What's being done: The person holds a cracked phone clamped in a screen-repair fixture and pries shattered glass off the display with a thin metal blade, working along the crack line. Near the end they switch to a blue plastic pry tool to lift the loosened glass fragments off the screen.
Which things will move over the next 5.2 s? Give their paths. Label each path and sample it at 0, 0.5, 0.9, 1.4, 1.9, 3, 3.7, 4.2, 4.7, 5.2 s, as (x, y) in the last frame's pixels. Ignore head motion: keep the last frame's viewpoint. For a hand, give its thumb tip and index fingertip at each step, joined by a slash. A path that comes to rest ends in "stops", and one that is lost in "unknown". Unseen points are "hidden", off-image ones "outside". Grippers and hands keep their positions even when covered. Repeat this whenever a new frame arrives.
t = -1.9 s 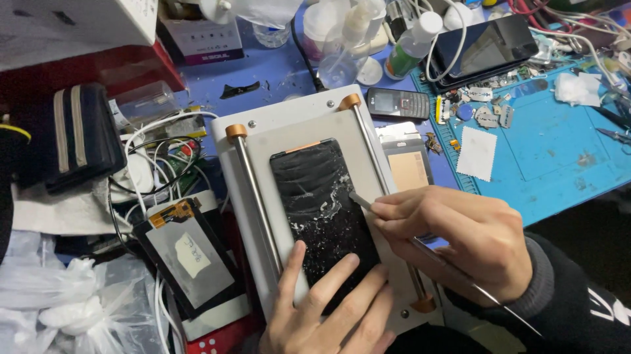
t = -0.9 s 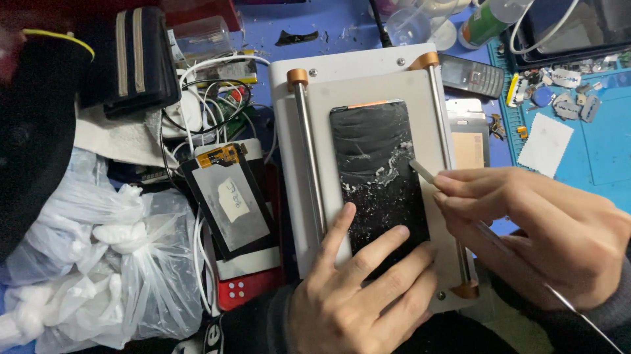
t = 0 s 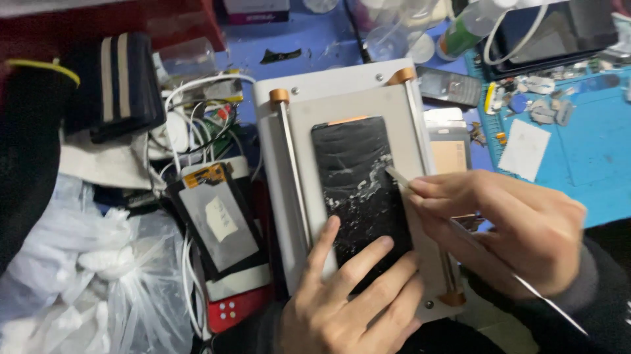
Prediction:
thin metal pry tool: (485, 250) (496, 263) (484, 241) (480, 242) (490, 242) (487, 229) (498, 256) (497, 257) (488, 232) (494, 241)
left hand: (415, 312)/(414, 279) (419, 316)/(416, 274) (419, 316)/(416, 274) (416, 314)/(416, 275) (417, 313)/(417, 279) (410, 297)/(412, 276) (417, 313)/(411, 275) (416, 313)/(416, 273) (418, 313)/(419, 275) (412, 303)/(412, 275)
right hand: (431, 215)/(440, 201) (436, 219)/(447, 209) (430, 212)/(445, 205) (426, 216)/(436, 204) (426, 206)/(440, 196) (422, 199)/(433, 189) (433, 214)/(438, 204) (437, 214)/(439, 205) (435, 205)/(437, 187) (426, 208)/(438, 198)

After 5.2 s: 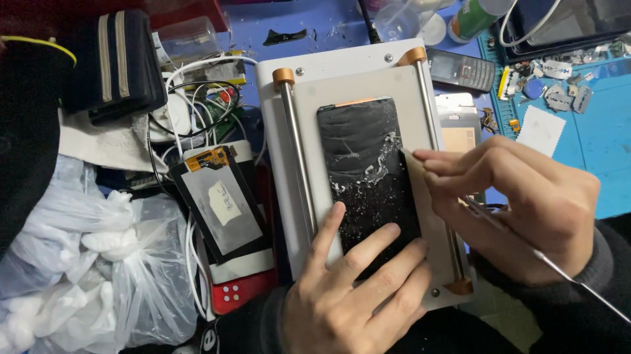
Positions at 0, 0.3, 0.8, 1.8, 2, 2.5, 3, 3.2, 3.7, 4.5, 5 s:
thin metal pry tool: (514, 236) (511, 231) (500, 228) (506, 240) (499, 229) (498, 238) (503, 241) (499, 229) (511, 237) (503, 227) (509, 233)
right hand: (439, 199)/(453, 189) (440, 196)/(452, 187) (435, 192)/(445, 184) (441, 205)/(446, 195) (435, 201)/(442, 191) (433, 195)/(443, 197) (435, 194)/(445, 191) (434, 186)/(443, 185) (445, 200)/(454, 198) (437, 184)/(446, 183) (444, 193)/(452, 189)

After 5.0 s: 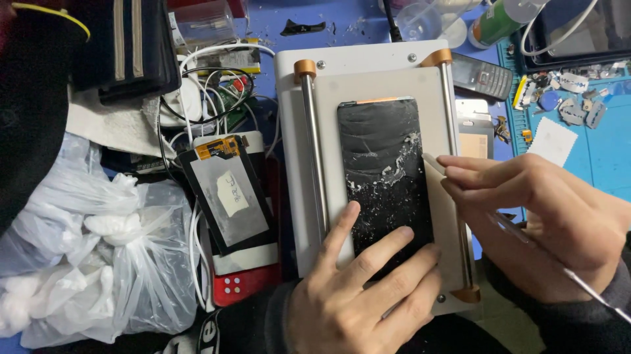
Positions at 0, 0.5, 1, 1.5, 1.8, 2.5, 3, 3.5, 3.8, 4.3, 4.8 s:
thin metal pry tool: (532, 244) (526, 229) (519, 238) (518, 239) (532, 250) (524, 252) (520, 250) (544, 239) (527, 245) (531, 237) (536, 230)
left hand: (428, 299)/(431, 275) (427, 300)/(431, 277) (422, 300)/(431, 274) (428, 298)/(431, 278) (430, 300)/(433, 277) (428, 301)/(432, 277) (436, 312)/(435, 267) stops
right hand: (465, 199)/(475, 196) (450, 180)/(465, 185) (445, 184)/(466, 188) (447, 184)/(465, 189) (462, 201)/(476, 200) (453, 186)/(469, 188) (463, 193)/(475, 191) (483, 200)/(482, 184) (474, 202)/(472, 185) (458, 193)/(466, 158) (463, 190)/(478, 172)

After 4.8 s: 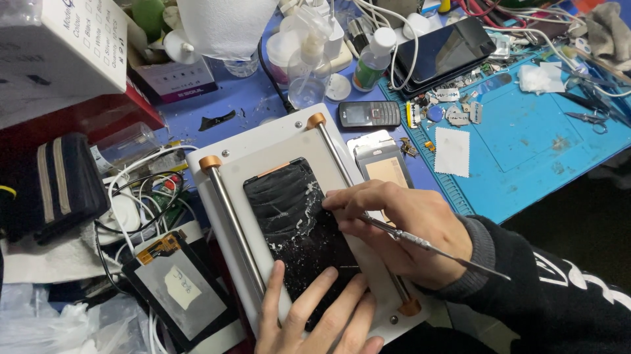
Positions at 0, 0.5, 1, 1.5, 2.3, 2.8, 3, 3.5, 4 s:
thin metal pry tool: (414, 239) (410, 243) (402, 244) (403, 244) (403, 240) (393, 247) (389, 235) (385, 229) (391, 230)
left hand: (381, 337)/(368, 294) (379, 336)/(368, 293) (380, 336)/(368, 294) (380, 337)/(367, 293) (360, 327)/(352, 303) (355, 328)/(348, 305) stops
right hand: (356, 222)/(353, 208) (349, 220)/(360, 216) (353, 219)/(355, 213) (359, 220)/(357, 213) (348, 219)/(361, 219) (334, 215)/(349, 220) (333, 205)/(347, 213) (329, 204)/(344, 209) (336, 202)/(350, 210)

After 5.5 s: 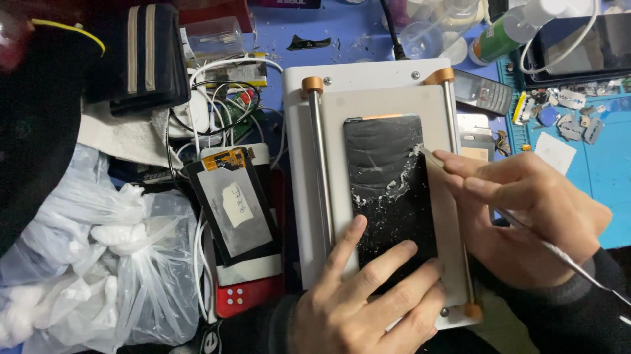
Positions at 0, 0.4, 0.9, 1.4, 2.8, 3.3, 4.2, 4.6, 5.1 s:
thin metal pry tool: (529, 232) (548, 233) (530, 235) (533, 236) (539, 230) (539, 235) (539, 239) (528, 226) (540, 238)
left hand: (433, 309)/(432, 287) (434, 312)/(432, 288) (433, 311)/(431, 288) (428, 312)/(433, 289) (432, 315)/(437, 291) (437, 316)/(436, 289) (444, 328)/(439, 283) stops
right hand: (456, 174)/(483, 193) (472, 193)/(494, 191) (458, 173)/(479, 187) (457, 174)/(476, 186) (456, 176)/(478, 187) (458, 173)/(478, 189) (466, 185)/(484, 192) (475, 188)/(482, 182) (468, 181)/(482, 180)

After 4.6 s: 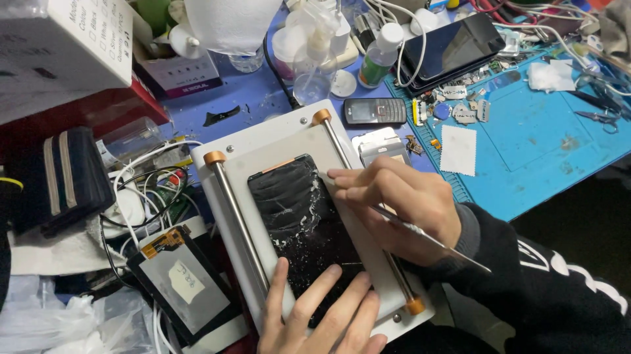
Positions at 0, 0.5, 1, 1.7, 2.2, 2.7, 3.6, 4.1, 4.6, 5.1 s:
thin metal pry tool: (404, 223) (410, 231) (405, 229) (407, 219) (396, 214) stops
left hand: (382, 335)/(372, 292) (376, 334)/(367, 296) (371, 328)/(359, 298) (368, 327)/(356, 300) (367, 326)/(355, 300) (364, 325)/(353, 300) (363, 322)/(352, 301) (366, 328)/(354, 301) stops
right hand: (359, 204)/(356, 199) (352, 201)/(354, 199) (345, 200)/(352, 202) (353, 192)/(358, 195) (340, 192)/(350, 195) (335, 193)/(347, 198) stops

